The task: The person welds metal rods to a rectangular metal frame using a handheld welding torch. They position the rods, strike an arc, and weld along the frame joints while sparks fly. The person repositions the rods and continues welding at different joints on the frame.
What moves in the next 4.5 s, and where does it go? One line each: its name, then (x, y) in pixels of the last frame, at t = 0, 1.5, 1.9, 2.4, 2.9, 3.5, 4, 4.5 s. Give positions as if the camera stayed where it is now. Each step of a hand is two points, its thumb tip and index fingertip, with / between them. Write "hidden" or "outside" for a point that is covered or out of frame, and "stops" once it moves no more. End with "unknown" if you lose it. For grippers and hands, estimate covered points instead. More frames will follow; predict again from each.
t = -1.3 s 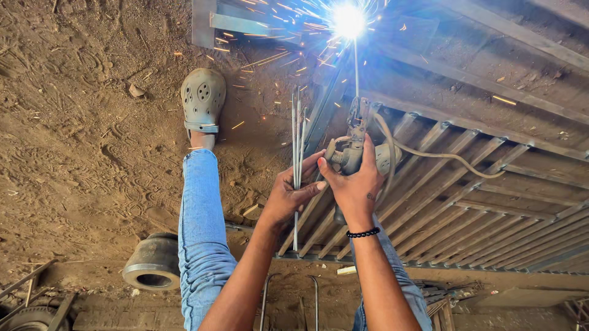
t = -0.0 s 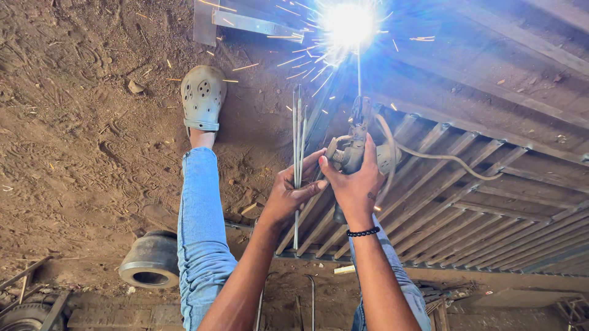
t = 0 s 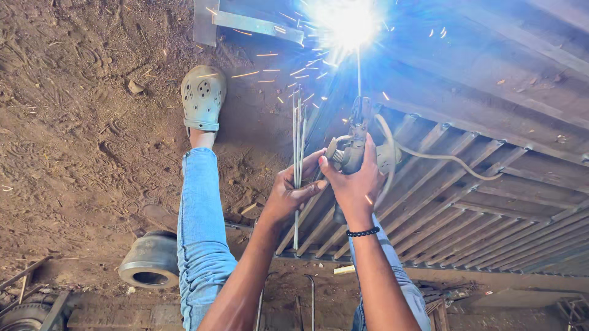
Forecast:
left hand: (325, 186)/(323, 151) (325, 185)/(321, 151) (327, 185)/(323, 149) (327, 183)/(323, 147) (327, 181)/(322, 147) (325, 176)/(322, 146) stops

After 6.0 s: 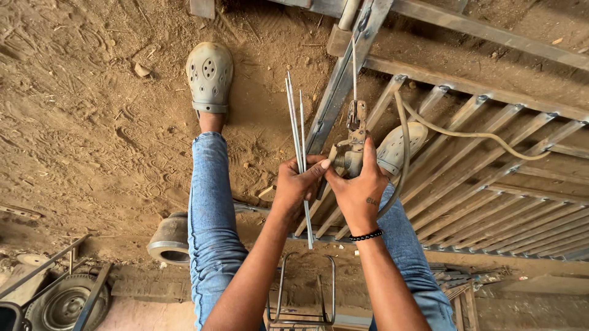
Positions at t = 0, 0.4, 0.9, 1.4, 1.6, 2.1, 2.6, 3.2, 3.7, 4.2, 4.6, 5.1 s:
left hand: (325, 164)/(327, 163) (323, 160)/(326, 160) (321, 160)/(324, 158) (320, 159)/(323, 159) (319, 158)/(323, 157) (318, 157)/(323, 156) (319, 157)/(324, 155) (318, 156)/(323, 153) stops
right hand: (325, 165)/(367, 137) (323, 161)/(367, 132) (320, 160)/(363, 133) (320, 160)/(364, 132) (320, 160)/(364, 131) (321, 159)/(361, 129) (321, 157)/(362, 129) (320, 156)/(362, 127) stops

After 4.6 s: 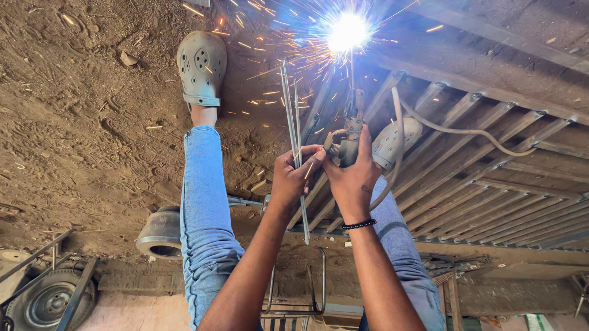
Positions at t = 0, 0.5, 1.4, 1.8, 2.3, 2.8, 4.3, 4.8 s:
right hand: (321, 152)/(364, 125) (319, 151)/(365, 124) (319, 150)/(364, 122) (320, 147)/(365, 121) (319, 146)/(364, 120) (318, 144)/(363, 119) stops

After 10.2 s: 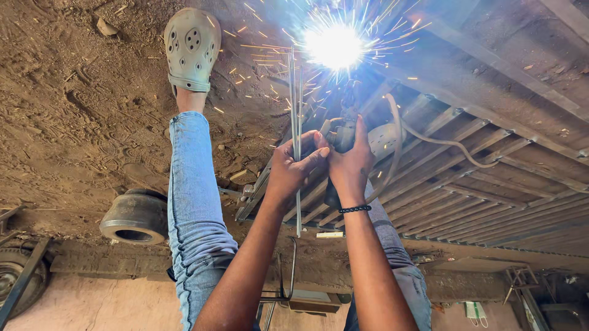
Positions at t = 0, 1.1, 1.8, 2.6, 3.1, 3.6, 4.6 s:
welding electrode holder: (347, 131) (345, 130) (354, 125) (343, 147) (378, 179) (305, 161) (437, 9)
bundle of grey welding rods: (296, 141) (298, 139) (294, 142) (301, 155) (227, 156) (236, 95) (223, 105)
left hand: (326, 152)/(320, 136) (323, 149)/(320, 132) (315, 142)/(319, 134) (323, 162)/(329, 145) (225, 136)/(242, 115) (248, 113)/(251, 94) (233, 87)/(232, 77)
right hand: (315, 135)/(357, 115) (316, 133)/(356, 113) (320, 130)/(370, 106) (332, 148)/(338, 137) (403, 171)/(374, 167) (310, 153)/(307, 154) (441, 73)/outside

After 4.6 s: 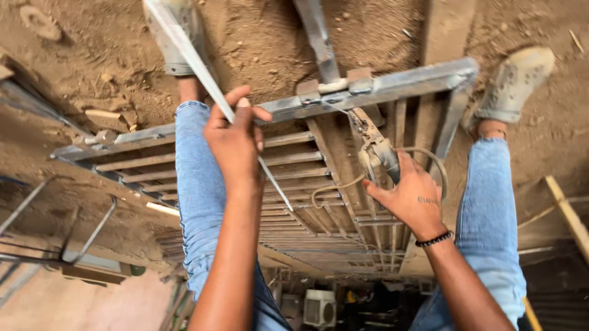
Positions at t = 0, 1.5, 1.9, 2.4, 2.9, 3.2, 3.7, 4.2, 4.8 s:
welding electrode holder: (381, 150) (371, 132) (370, 133) (363, 137) (378, 132) (421, 129) (427, 131) (411, 146) (423, 132)
bundle of grey welding rods: (225, 109) (259, 127) (262, 127) (262, 125) (260, 125) (264, 127) stops
left hand: (246, 104)/(248, 93) (253, 107)/(269, 104) (256, 106)/(272, 102) (258, 106)/(274, 101) (256, 106)/(272, 101) (258, 106)/(275, 102) (265, 107)/(280, 104) stops
right hand: (366, 184)/(399, 149) (363, 172)/(392, 128) (362, 173)/(391, 130) (358, 175)/(384, 133) (373, 172)/(404, 131) (407, 166)/(446, 128) (410, 166)/(451, 131) (404, 178)/(436, 144) (406, 170)/(449, 132)

